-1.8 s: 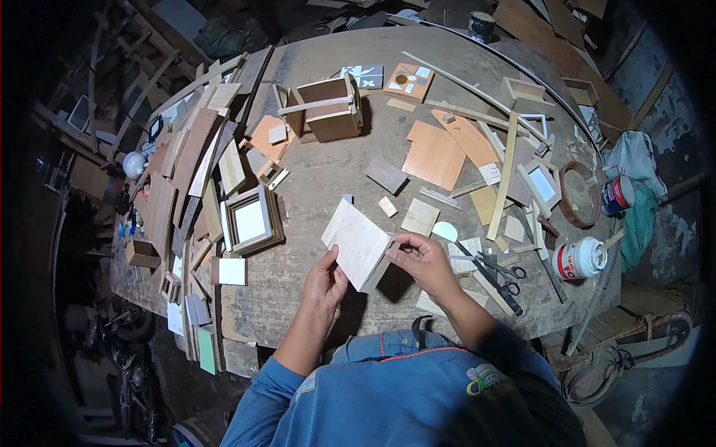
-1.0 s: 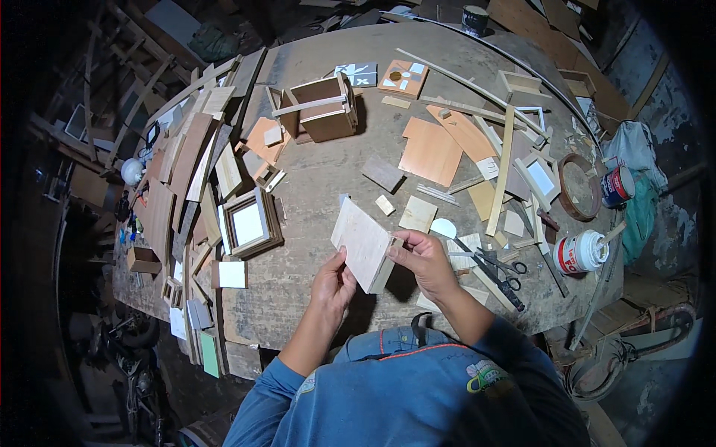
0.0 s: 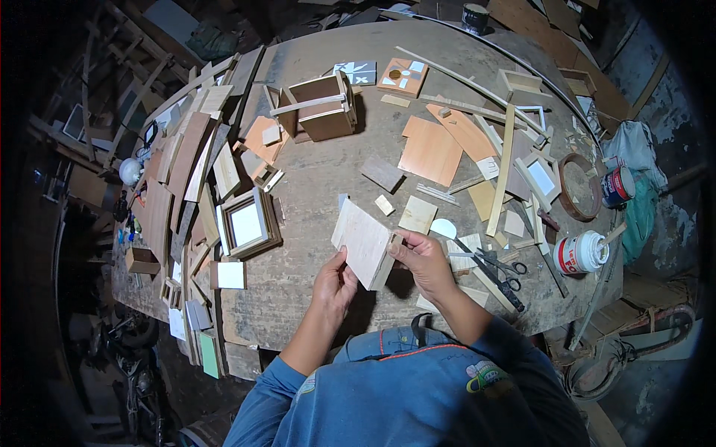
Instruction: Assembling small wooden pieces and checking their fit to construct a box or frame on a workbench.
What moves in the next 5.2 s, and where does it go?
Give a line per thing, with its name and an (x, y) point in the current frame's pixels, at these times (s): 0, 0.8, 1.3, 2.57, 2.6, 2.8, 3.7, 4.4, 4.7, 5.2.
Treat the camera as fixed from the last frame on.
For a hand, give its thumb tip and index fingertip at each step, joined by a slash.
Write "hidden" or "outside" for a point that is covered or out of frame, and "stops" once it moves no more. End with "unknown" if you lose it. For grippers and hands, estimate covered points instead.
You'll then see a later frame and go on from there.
pale plywood panel with end strips: (365, 244) (356, 240) (357, 239) (349, 275) (349, 274) (346, 272) (352, 262) (359, 266) stops
left hand: (343, 247)/(349, 244) (333, 246)/(338, 242) (337, 248)/(341, 240) (332, 281)/(338, 271) (332, 280)/(338, 270) (329, 277)/(334, 268) (342, 308)/(335, 289) (349, 311)/(350, 302) (349, 310)/(351, 301) (348, 311)/(347, 296)
right hand: (390, 247)/(383, 235) (389, 248)/(379, 242) (391, 246)/(387, 247) (361, 273)/(352, 264) (360, 272)/(351, 263) (357, 270)/(349, 262) (374, 297)/(359, 289) (381, 307)/(376, 300) (381, 307)/(376, 300) (378, 298)/(374, 274)

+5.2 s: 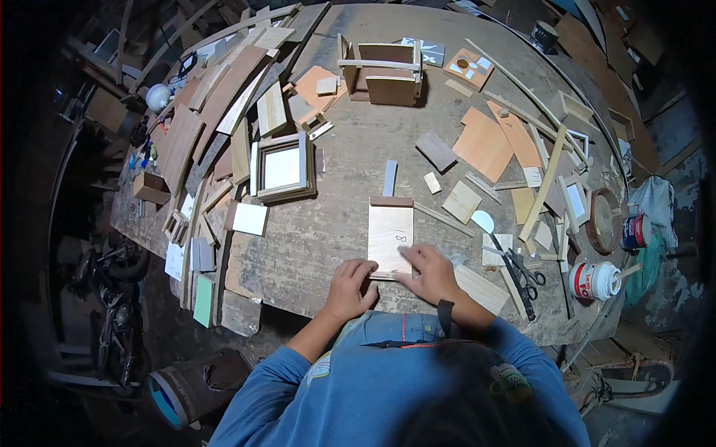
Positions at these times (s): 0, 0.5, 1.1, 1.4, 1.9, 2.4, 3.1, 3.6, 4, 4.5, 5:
pale plywood panel with end strips: (390, 237) (386, 241) (395, 240) (394, 239) (400, 226) (375, 241) (380, 256) (379, 256) (377, 256) stops
left hand: (369, 282)/(373, 266) (375, 242)/(371, 226) (370, 253)/(375, 242) (370, 252)/(375, 242) (370, 249)/(372, 235) (385, 271)/(395, 254) (343, 257)/(336, 240) (338, 256)/(332, 240) (338, 253)/(335, 236) (335, 235)/(336, 220) (330, 263)/(336, 267)
right hand: (404, 274)/(406, 249) (409, 246)/(409, 230) (431, 247)/(427, 223) (427, 250)/(424, 223) (431, 229)/(437, 198) (417, 243)/(410, 229) (417, 259)/(424, 229) (418, 260)/(422, 233) (418, 263)/(424, 234) (415, 276)/(413, 259) (407, 259)/(407, 247)

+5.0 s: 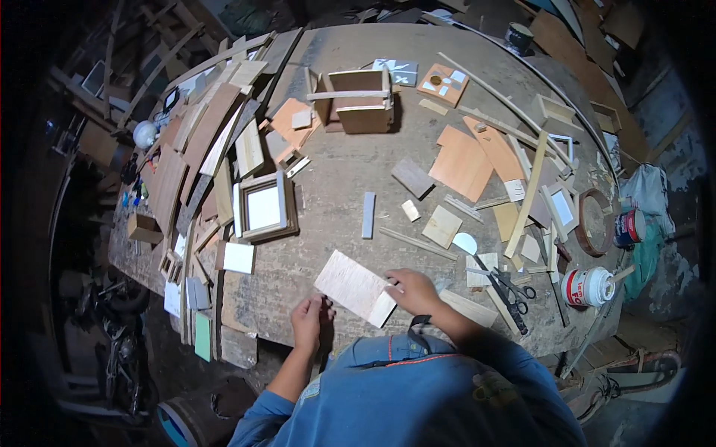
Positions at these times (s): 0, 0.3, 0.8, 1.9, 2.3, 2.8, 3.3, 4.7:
thin grey-brown wooden strip: (418, 242) (418, 242) (418, 242) (418, 242) (416, 242) (474, 223) (497, 191) hidden
left hand: (316, 297)/(323, 300) (330, 287)/(333, 287) (351, 278)/(353, 273) stops
right hand: (390, 287)/(390, 275) (381, 302)/(378, 292) (459, 243)/(456, 242) (467, 244)/(468, 240) (443, 263)/(445, 247) (488, 254)/(486, 246) (479, 218)/(482, 201) (490, 190)/(492, 174)

